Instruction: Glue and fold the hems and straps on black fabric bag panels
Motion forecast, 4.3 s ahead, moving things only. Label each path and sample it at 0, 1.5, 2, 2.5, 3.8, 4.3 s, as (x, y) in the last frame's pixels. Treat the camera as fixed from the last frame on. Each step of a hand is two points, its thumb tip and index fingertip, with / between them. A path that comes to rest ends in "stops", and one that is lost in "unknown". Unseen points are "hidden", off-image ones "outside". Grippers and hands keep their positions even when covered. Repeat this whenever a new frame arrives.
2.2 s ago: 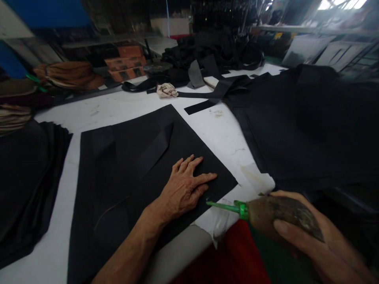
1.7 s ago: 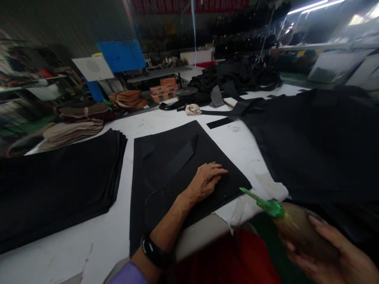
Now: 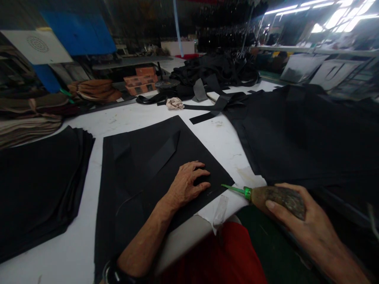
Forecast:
glue bottle with green nozzle: (274, 200) (257, 210) hidden hidden (204, 263) (183, 262)
left hand: (209, 186)/(209, 175) (209, 186)/(210, 176) (186, 183)/(192, 175) (107, 256)/(117, 234) (114, 233)/(129, 215) (118, 232)/(130, 215)
right hand: (270, 197)/(276, 188) (256, 206)/(254, 199) unknown

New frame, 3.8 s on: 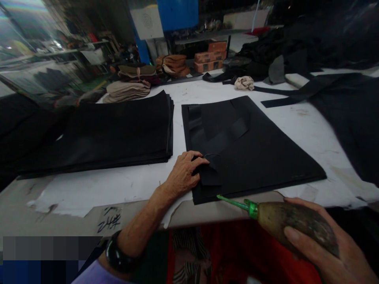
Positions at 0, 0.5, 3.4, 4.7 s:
glue bottle with green nozzle: (290, 223) (271, 213) (304, 225) (205, 275)
left hand: (198, 172)/(209, 164) (200, 172)/(209, 164) (196, 174)/(209, 162) outside/(193, 230)
right hand: (285, 223)/(287, 205) (262, 214)/(269, 197) (315, 216)/(301, 216) (253, 273)/(206, 240)

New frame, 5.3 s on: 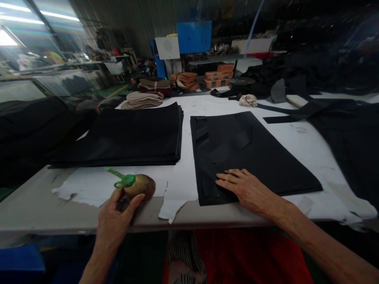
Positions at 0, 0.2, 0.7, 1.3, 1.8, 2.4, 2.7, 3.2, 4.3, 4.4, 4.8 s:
left hand: (143, 194)/(133, 190) (144, 192)/(128, 180) (213, 219)/(220, 207) (211, 214)/(219, 202) (209, 201)/(223, 191) (208, 199)/(222, 190) (208, 199)/(222, 191) (220, 192)/(218, 191) (211, 195)/(227, 194) stops
right hand: (236, 188)/(216, 184) (238, 186)/(220, 184) (234, 180)/(216, 179) (242, 182)/(224, 180) (240, 181)/(223, 179) (236, 181)/(227, 178) (231, 184)/(226, 178) (234, 182)/(226, 177) (238, 166)/(230, 159) (233, 165)/(225, 156) (240, 167)/(234, 161)

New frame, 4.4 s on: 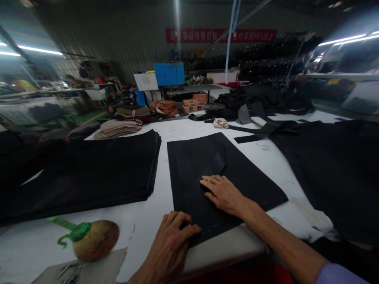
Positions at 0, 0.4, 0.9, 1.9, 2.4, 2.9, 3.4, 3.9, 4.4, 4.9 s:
black fabric strap: (212, 166) (212, 166) (217, 162) (244, 163) (241, 161) (243, 165) (243, 163) (244, 166) stops
left hand: (186, 236)/(202, 232) (185, 234)/(201, 232) (185, 230)/(201, 231) (208, 204)/(218, 198) (246, 170)/(233, 163) (250, 178)/(230, 164) (254, 177)/(234, 164) (253, 197)/(264, 195) (249, 206)/(266, 202) (249, 207)/(266, 202)
right hand: (208, 192)/(200, 184) (216, 195)/(210, 188) (202, 186)/(203, 183) (259, 178)/(262, 182) (271, 182)/(264, 178) (285, 186)/(280, 184) (269, 180)/(263, 173) (267, 183)/(262, 176) (293, 181)/(282, 177) (292, 196)/(274, 193)

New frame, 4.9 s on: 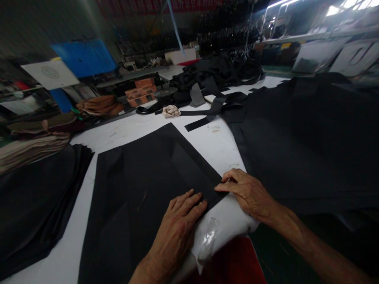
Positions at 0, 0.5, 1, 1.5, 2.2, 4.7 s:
left hand: (188, 218)/(208, 204) (190, 212)/(205, 205) (190, 212)/(204, 208) (191, 214)/(203, 211) (175, 201)/(184, 188) outside
right hand: (233, 187)/(214, 190) (232, 188)/(215, 194) (232, 188)/(216, 193) (210, 195)/(218, 189) (227, 202)/(205, 194) outside/(209, 280)

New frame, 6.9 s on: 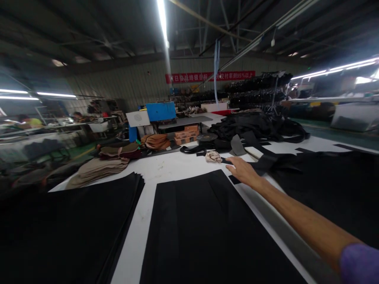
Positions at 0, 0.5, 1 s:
crumpled beige rag: (213, 157) (211, 158) (254, 276)
right hand: (227, 166)/(225, 161) (214, 160)/(216, 158) (270, 262)/(250, 232)

